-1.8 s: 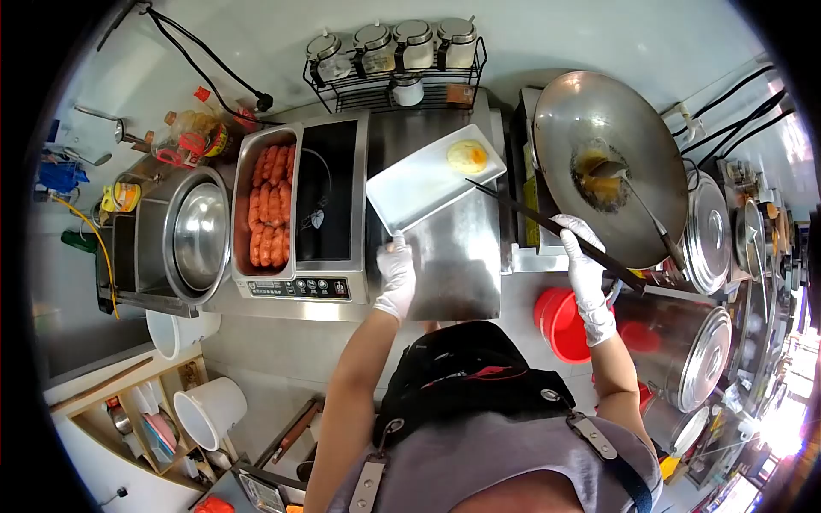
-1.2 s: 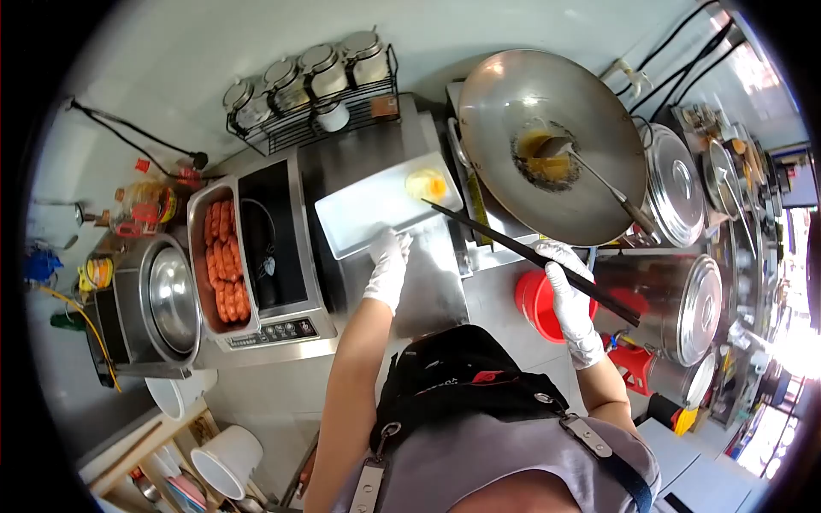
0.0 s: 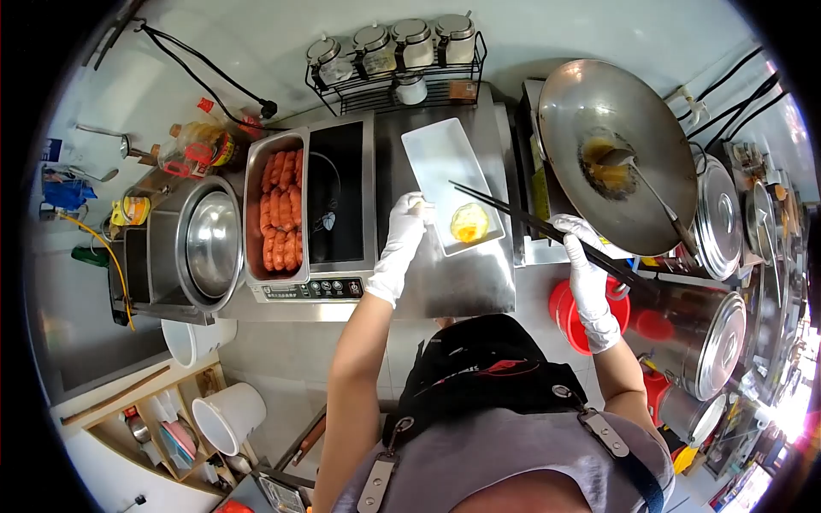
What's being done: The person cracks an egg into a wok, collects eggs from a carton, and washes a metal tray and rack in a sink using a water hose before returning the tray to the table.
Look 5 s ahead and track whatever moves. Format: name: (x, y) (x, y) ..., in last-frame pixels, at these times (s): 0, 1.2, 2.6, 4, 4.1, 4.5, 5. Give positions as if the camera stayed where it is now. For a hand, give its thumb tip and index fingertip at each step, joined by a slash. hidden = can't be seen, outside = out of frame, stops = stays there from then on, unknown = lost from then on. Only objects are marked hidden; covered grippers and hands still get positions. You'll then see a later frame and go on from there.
white rectangular dish with fried egg: (452, 186) (428, 183) (442, 185) (450, 189) stops
long dark chopsticks: (554, 232) (277, 216) stops
crumpled white tissue: hidden (385, 279) (438, 129) (406, 289) (406, 300) (395, 311) (369, 310)
left hand: (424, 201)/(424, 196) (384, 275)/(388, 271) (435, 211)/(416, 195) (392, 295)/(393, 289) (396, 300)/(394, 294) (383, 312)/(381, 303) (357, 306)/(348, 291)
right hand: (564, 238)/(558, 227) (366, 246)/(358, 239) (439, 128)/(442, 122) (399, 282)/(398, 282) (399, 293)/(398, 294) (408, 300)/(402, 287) (369, 311)/(362, 298)

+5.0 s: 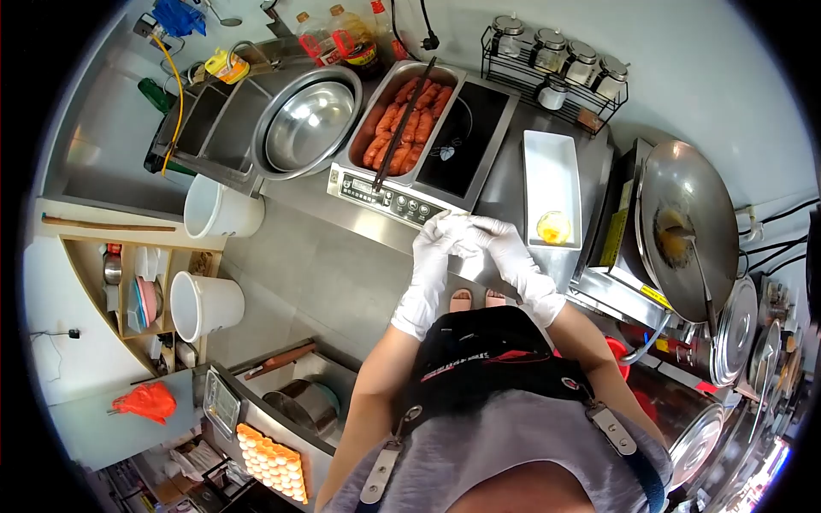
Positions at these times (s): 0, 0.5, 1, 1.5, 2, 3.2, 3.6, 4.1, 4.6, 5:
crumpled white tissue: (462, 236) (449, 176) (449, 174) (458, 177) (465, 180) stops
metal wok spatula: (700, 274) (700, 274) (700, 274) (700, 274) (700, 274) (704, 266) (718, 263) (693, 258) (716, 279) (715, 295)
left hand: (456, 225)/(451, 210) (449, 216)/(440, 188) (473, 217)/(453, 177) (484, 222)/(473, 177) (496, 215)/(492, 180) (568, 258)/(562, 231) (543, 239)/(533, 214) (523, 234)/(512, 213) (544, 239)/(538, 217) (550, 240)/(545, 220)
right hand: (467, 233)/(463, 221) (457, 174)/(454, 170) (459, 173)/(456, 170) (503, 214)/(502, 209) (587, 334)/(588, 331) (722, 314)/(725, 311) (740, 303)/(743, 300) (717, 285)/(712, 294) (723, 321)/(729, 315) (737, 322)/(733, 320)

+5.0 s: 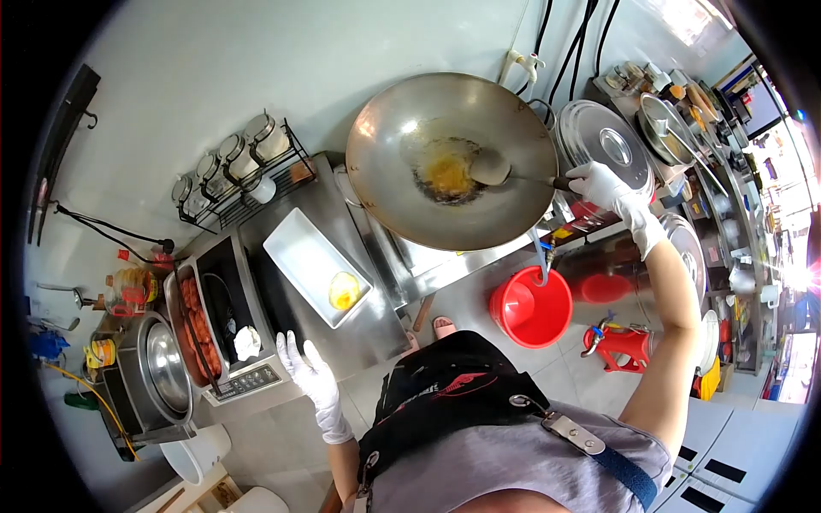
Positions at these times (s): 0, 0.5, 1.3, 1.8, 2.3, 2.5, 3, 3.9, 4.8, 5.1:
metal wok spatula: (530, 178) (477, 166) (517, 186) (488, 165) (532, 162) (533, 154) (526, 164) (530, 173) (522, 161) (524, 160)
left hand: (307, 344)/(291, 334) (306, 358)/(289, 350) (318, 347)/(302, 338) (318, 349)/(302, 340) (327, 336)/(312, 326) (329, 334)/(313, 323) (323, 340)/(307, 329) (322, 331)/(308, 318) (358, 302)/(344, 291) (358, 308)/(342, 297)
right hand: (570, 183)/(567, 183) (513, 180)/(512, 174) (558, 188)/(556, 187) (521, 180)/(515, 178) (581, 213)/(581, 188) (585, 213)/(589, 184) (579, 224)/(584, 196) (583, 235)/(589, 206) (598, 188)/(584, 163) (599, 183)/(581, 158)

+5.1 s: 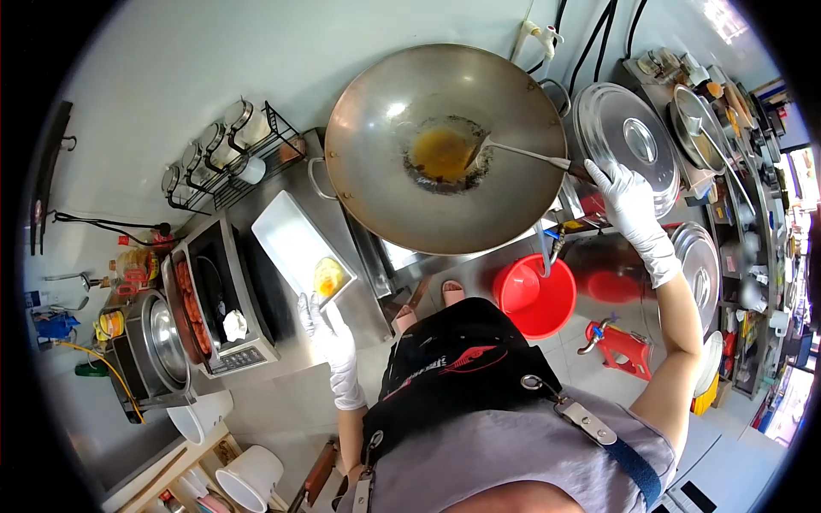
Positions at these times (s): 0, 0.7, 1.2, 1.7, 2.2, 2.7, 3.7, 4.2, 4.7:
metal wok spatula: (525, 153) (491, 148) (460, 128) (501, 136) (515, 155) (512, 160) (584, 149) stops
right hand: (610, 192)/(591, 161) (569, 184)/(551, 154) (538, 161)/(516, 133) (581, 182)/(564, 151) (598, 202)/(586, 169) (587, 197)/(576, 169) (623, 170)/(627, 161) (627, 150)/(630, 132) (418, 141)/(428, 110)

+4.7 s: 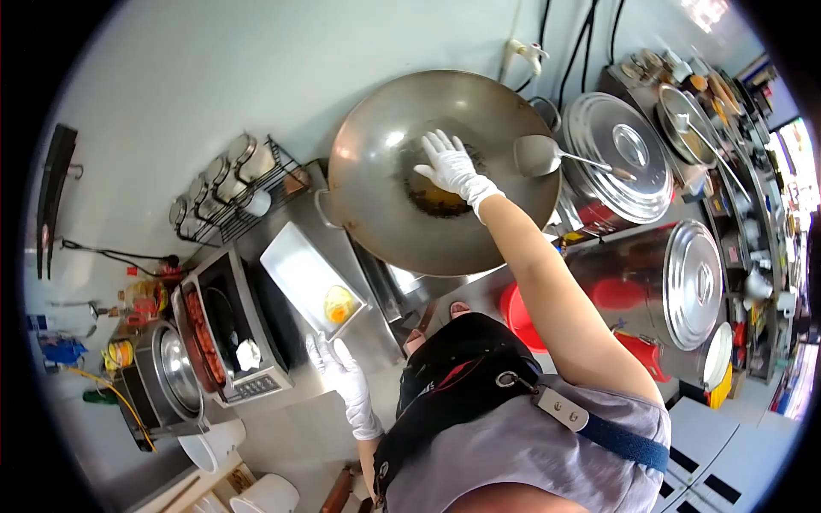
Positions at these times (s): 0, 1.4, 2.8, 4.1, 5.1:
blue cloth: hidden hidden outside outside (332, 443)
left hand: (338, 343)/(322, 335) (320, 329)/(331, 336) (403, 506)/(402, 506) outside/(361, 510) (316, 420)/(330, 397)
right hand: (418, 168)/(425, 137) (410, 176)/(418, 147) (292, 389)/(285, 386) (373, 494)/(364, 486) (366, 396)/(357, 395)

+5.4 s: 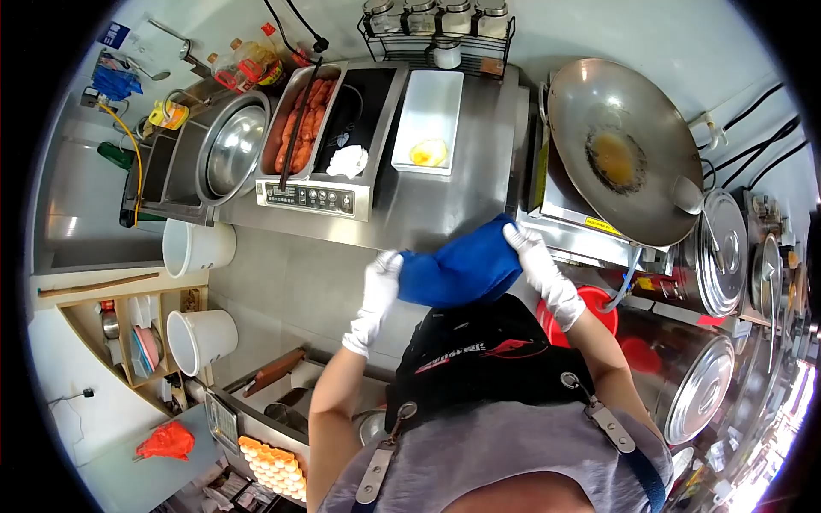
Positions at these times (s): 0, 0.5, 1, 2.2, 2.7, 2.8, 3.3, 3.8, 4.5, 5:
blue cloth: (458, 269) (429, 206) (418, 225) (287, 386) hidden hidden hidden hidden hidden hidden
left hand: (400, 258)/(402, 254) (428, 220)/(418, 192) (430, 224)/(411, 202) (301, 482)/(302, 483) (296, 484)/(296, 487) (294, 484)/(295, 487) (280, 484)/(283, 487) (285, 495)/(284, 490) (300, 499)/(300, 491) (289, 498)/(288, 487)
right hand: (506, 228)/(498, 231) (463, 223)/(464, 191) (471, 249)/(467, 220) (293, 427)/(282, 426) (272, 464)/(265, 468) (275, 465)/(270, 469) (272, 468)/(266, 469) (274, 468)/(268, 470) (286, 472)/(277, 473) (269, 477)/(273, 476)

